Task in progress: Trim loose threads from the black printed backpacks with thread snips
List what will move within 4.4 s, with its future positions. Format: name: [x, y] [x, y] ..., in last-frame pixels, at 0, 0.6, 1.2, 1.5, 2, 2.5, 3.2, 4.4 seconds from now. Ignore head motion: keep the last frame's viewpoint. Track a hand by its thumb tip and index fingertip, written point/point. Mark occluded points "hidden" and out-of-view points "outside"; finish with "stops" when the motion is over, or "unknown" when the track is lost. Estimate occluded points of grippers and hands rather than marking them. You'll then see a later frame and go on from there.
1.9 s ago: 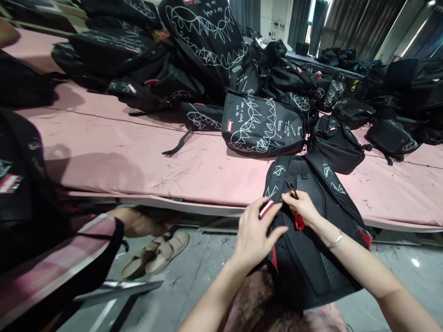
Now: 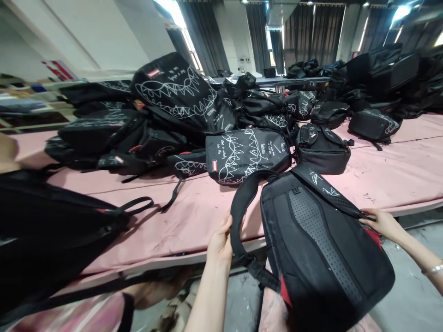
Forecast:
black backpack with red corners and printed straps: [321, 245] [322, 242] [295, 254] [286, 255] [279, 250] [282, 248] [287, 251] [288, 254]
black thread snips with red cord: [367, 218] [386, 201] [342, 217] [326, 228] [316, 268] [324, 270] [334, 273] [378, 251]
left hand: [232, 219]/[233, 207] [262, 269]/[264, 246] [275, 248]/[277, 229] [319, 280]/[304, 256] [300, 252]/[292, 247] [292, 250]/[299, 242] [275, 244]/[282, 232] [313, 241]/[318, 236]
right hand: [360, 218]/[360, 212] [377, 209]/[377, 214] [330, 230]/[324, 225] [312, 240]/[310, 234] [308, 269]/[299, 268] [315, 331]/[291, 293] [347, 276]/[329, 258] [361, 247]/[350, 252]

